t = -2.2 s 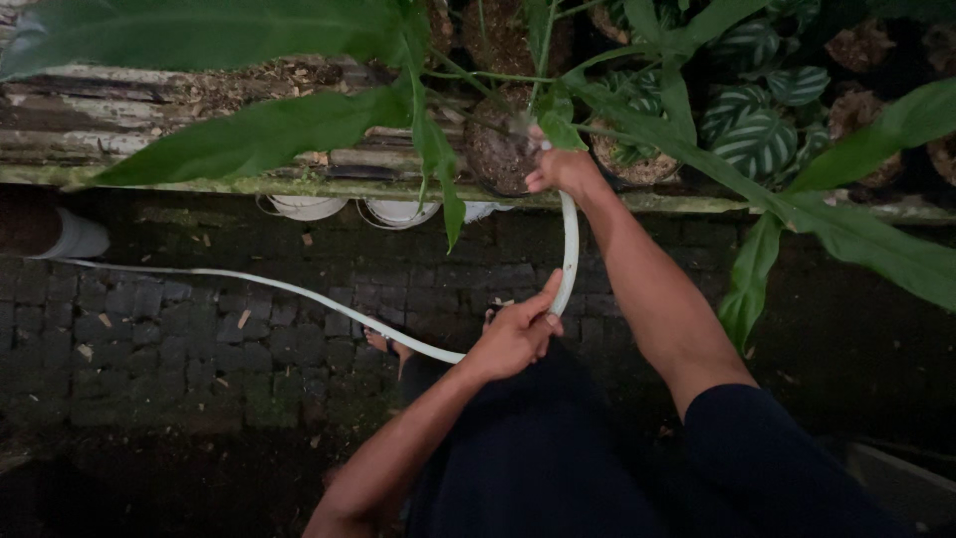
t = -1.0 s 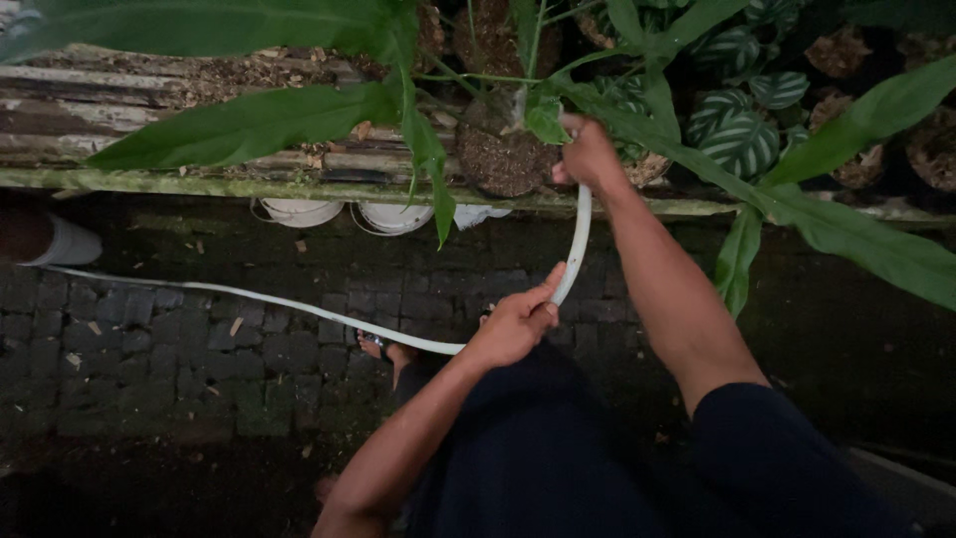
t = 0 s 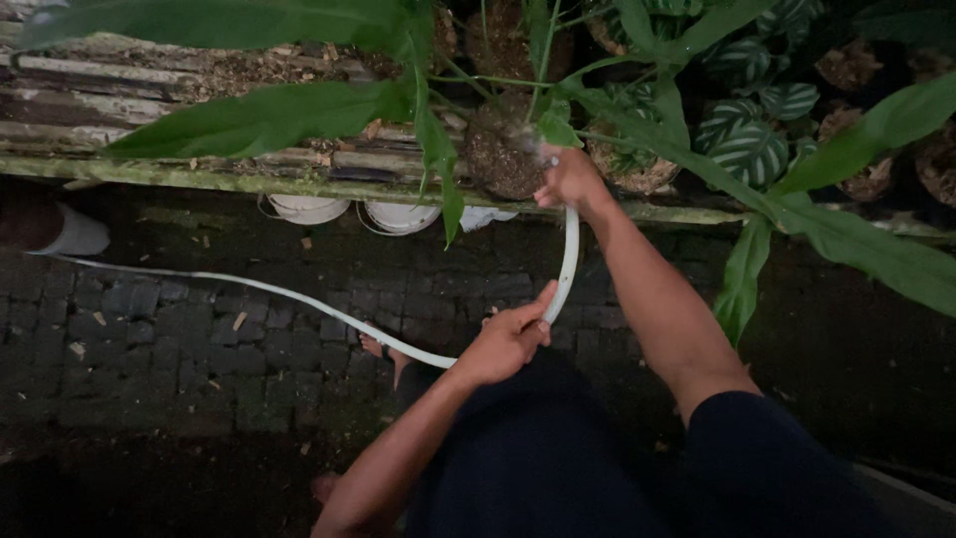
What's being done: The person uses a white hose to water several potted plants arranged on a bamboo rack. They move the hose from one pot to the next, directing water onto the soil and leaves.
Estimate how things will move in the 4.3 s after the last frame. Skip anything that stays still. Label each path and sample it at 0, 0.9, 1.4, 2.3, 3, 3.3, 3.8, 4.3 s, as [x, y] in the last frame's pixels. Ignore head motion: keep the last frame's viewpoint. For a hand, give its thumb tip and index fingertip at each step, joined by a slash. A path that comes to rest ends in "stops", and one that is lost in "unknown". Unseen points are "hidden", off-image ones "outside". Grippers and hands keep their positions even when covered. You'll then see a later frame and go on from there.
white garden hose: [566, 278] [560, 285] [555, 289] [521, 263] [503, 261] stops
left hand: [543, 326]/[555, 281] [538, 332]/[549, 289] [535, 340]/[544, 295] [500, 304]/[509, 269] [479, 305]/[486, 269] stops
right hand: [552, 180]/[543, 144] [543, 190]/[534, 159] [529, 200]/[514, 165] [544, 129]/[534, 137] [529, 140]/[540, 119] [528, 143]/[541, 124] [530, 147]/[546, 129] [533, 148]/[549, 129]

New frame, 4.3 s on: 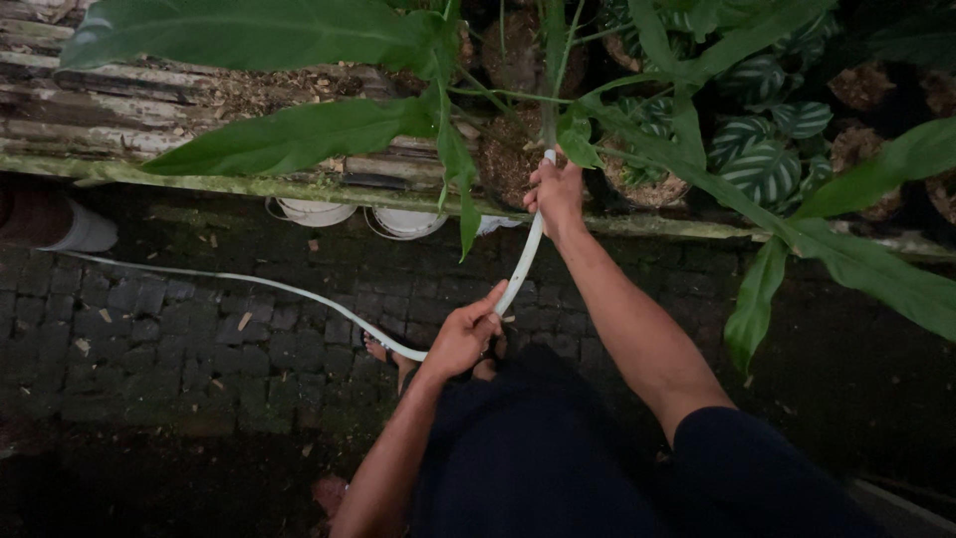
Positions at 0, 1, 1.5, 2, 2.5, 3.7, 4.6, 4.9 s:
white garden hose: [518, 276] [518, 278] [530, 285] [539, 277] [535, 282] [536, 306] [556, 303] [535, 312]
left hand: [496, 318]/[504, 283] [496, 320]/[505, 285] [502, 332]/[513, 295] [507, 328]/[519, 293] [504, 336]/[514, 298] [505, 364]/[519, 330] [520, 354]/[532, 319] [509, 366]/[523, 334]
right hand: [547, 161]/[563, 142] [544, 159]/[561, 141] [556, 163]/[554, 152] [583, 146]/[581, 128] [566, 144]/[555, 127] [562, 190]/[558, 175] [569, 214]/[572, 178] [529, 223]/[525, 188]

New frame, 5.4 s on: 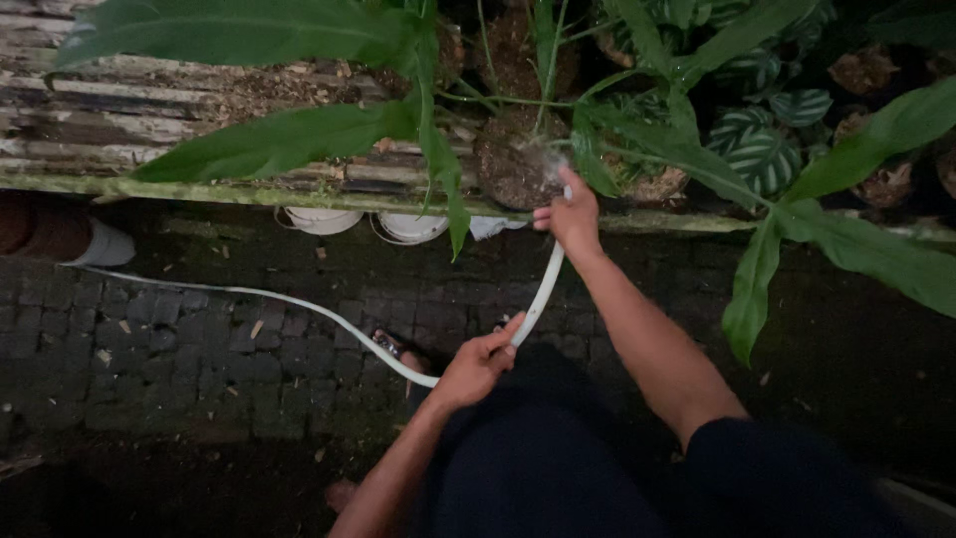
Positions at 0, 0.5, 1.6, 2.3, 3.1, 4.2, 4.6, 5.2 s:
white garden hose: [542, 296] [530, 272] [349, 252] [448, 149] [374, 178] [339, 124] [339, 126] [357, 179]
left hand: [511, 349]/[523, 317] [502, 327]/[512, 290] [311, 283]/[331, 256] [403, 200]/[415, 143] [324, 205]/[351, 173] [287, 165]/[321, 143] [293, 169]/[325, 144] [311, 200]/[346, 162]
right hand: [553, 201]/[556, 167] [546, 160]/[551, 120] [396, 149]/[405, 140] [455, 38]/[450, 30] [391, 98]/[396, 87] outside outside [395, 78]/[414, 70]

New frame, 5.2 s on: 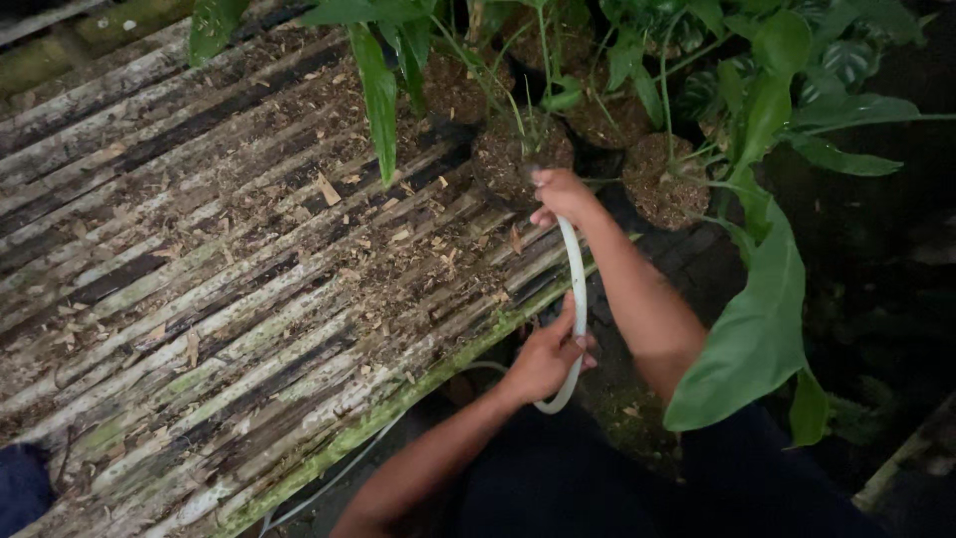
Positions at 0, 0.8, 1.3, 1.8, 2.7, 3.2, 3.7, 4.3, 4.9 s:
white garden hose: [580, 296] [616, 309] [636, 302] [638, 301] [597, 336] [601, 289] [629, 334] [586, 293] [586, 316]
left hand: [581, 342]/[570, 290] [519, 158]/[525, 149] [528, 153]/[537, 152] [519, 157]/[517, 149] [411, 107]/[419, 111] [580, 248]/[603, 264] [596, 387]/[602, 403] [584, 315]/[597, 332] [569, 267]/[586, 280]
right hand: [532, 189]/[527, 170] [545, 214]/[524, 194] [564, 206]/[546, 190] [568, 208]/[550, 187] [506, 272]/[472, 247] [539, 183]/[535, 175] [551, 172]/[554, 173] [543, 174]/[541, 175] [544, 210]/[543, 183]

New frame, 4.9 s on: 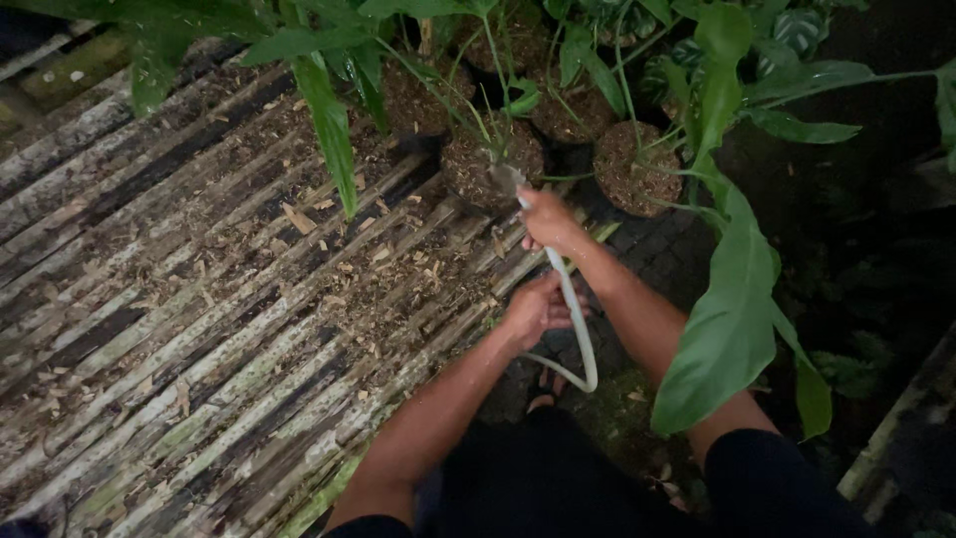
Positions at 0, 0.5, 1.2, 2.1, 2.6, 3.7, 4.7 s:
white garden hose: [575, 314] [590, 325] [597, 330] [578, 321] [574, 314] [552, 327] [533, 308]
left hand: [552, 268]/[570, 278] [502, 173]/[509, 157] [505, 178]/[500, 159] [493, 226]/[483, 181] [478, 138]/[485, 121] [468, 141]/[486, 130] [434, 123]/[444, 109]
right hand: [521, 213]/[516, 186] [527, 238]/[507, 203] [538, 234]/[527, 200] [531, 255]/[520, 221] [530, 240]/[519, 203] [506, 246]/[499, 210] [471, 196]/[467, 161]

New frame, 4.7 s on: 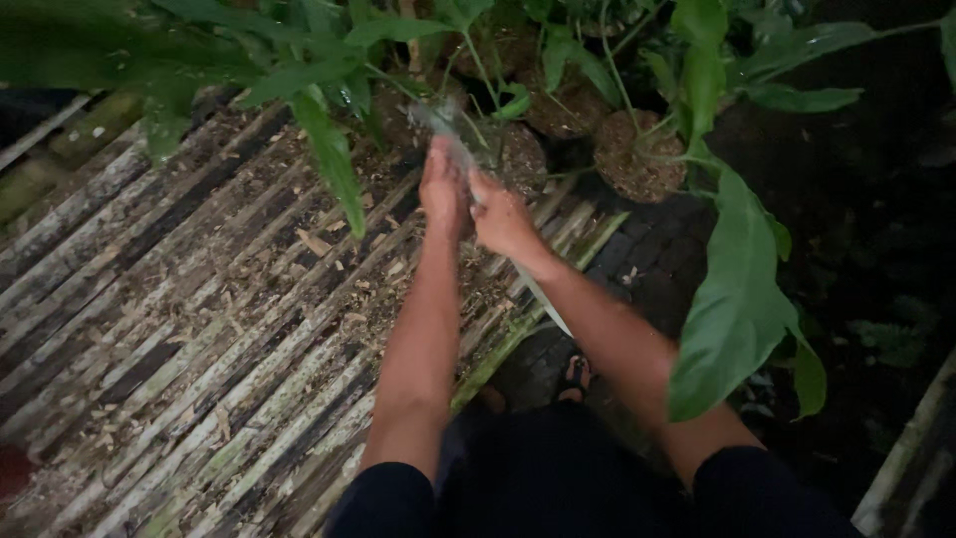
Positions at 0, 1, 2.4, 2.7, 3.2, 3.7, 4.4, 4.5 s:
white garden hose: [547, 306] [526, 291] [513, 280] [518, 286] [534, 280] [564, 250] [530, 222] [527, 219]
left hand: [432, 137]/[440, 122] [495, 246]/[513, 249] [484, 237]/[501, 240] [489, 241]/[504, 244] [507, 241]/[524, 241] [549, 218]/[559, 224] [542, 251]/[549, 244] [540, 250]/[547, 239]
right hand: [475, 203]/[467, 170] [453, 187]/[471, 144] [450, 176]/[446, 154] [453, 179]/[449, 159] [460, 179]/[448, 148] [499, 137]/[491, 104] [467, 12]/[457, 15] [457, 0]/[452, 8]

